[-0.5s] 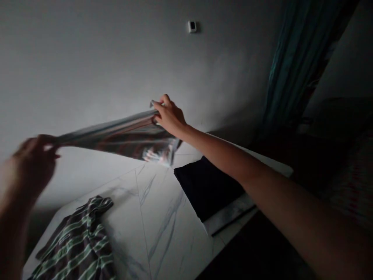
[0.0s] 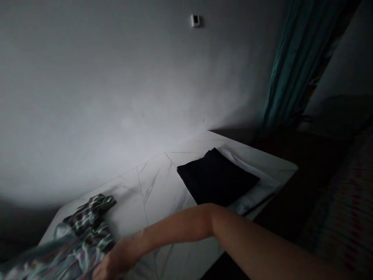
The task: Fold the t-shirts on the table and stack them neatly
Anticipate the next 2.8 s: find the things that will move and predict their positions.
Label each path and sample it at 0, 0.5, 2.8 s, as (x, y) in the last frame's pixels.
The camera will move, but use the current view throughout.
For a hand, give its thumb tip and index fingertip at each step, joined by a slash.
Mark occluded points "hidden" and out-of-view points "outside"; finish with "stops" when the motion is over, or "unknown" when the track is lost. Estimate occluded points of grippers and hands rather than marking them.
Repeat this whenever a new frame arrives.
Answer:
pale blue and pink striped t-shirt: (100, 181) (51, 263) (51, 263)
navy blue t-shirt: (216, 179) (216, 183) (55, 261)

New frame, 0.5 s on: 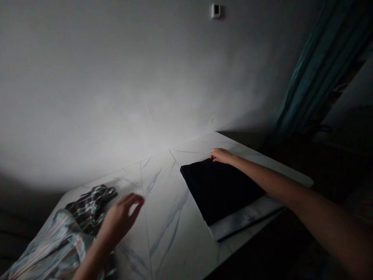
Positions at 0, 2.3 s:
navy blue t-shirt: (220, 189) (54, 247)
left hand: (156, 193)/(158, 194) (186, 172)/(187, 167)
right hand: (213, 159)/(211, 162) (220, 158)/(217, 156)

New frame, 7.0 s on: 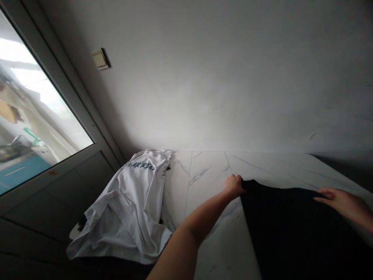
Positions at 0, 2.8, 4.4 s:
black t-shirt with white neck tag: (303, 237) (166, 221) (175, 243)
left hand: (248, 195)/(241, 180) (169, 248)/(175, 250) (219, 159)/(216, 147)
right hand: (306, 193)/(317, 196) (187, 238)/(191, 231) unknown

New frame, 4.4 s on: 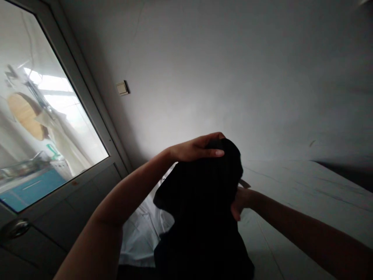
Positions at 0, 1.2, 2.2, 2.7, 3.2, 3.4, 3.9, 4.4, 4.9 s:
black t-shirt with white neck tag: (201, 218) (224, 158) (209, 140) (227, 176) (242, 205) (235, 204) (229, 207) (234, 199) (234, 193)
left hand: (226, 157)/(223, 151) (181, 83)/(183, 87) (155, 63)/(157, 67) unknown

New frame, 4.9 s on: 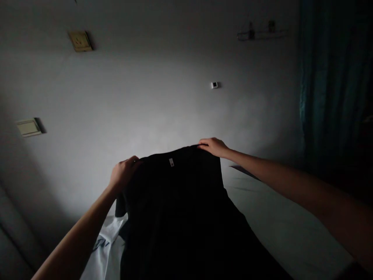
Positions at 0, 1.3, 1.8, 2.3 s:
black t-shirt with white neck tag: (184, 226) outside (189, 231) (189, 233)
right hand: (197, 146)/(198, 149) (319, 189)/(306, 181) (204, 162)/(205, 163) (193, 179)/(194, 181)

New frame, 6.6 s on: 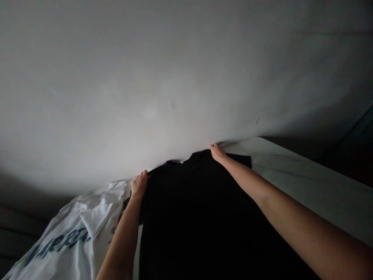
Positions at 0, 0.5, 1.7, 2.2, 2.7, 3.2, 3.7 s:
black t-shirt with white neck tag: (204, 226) (221, 257) outside outside (208, 230) (213, 222) (212, 228)
left hand: (147, 176)/(146, 174) (160, 203)/(162, 191) outside unknown
right hand: (209, 149)/(210, 147) (229, 185)/(225, 173) unknown

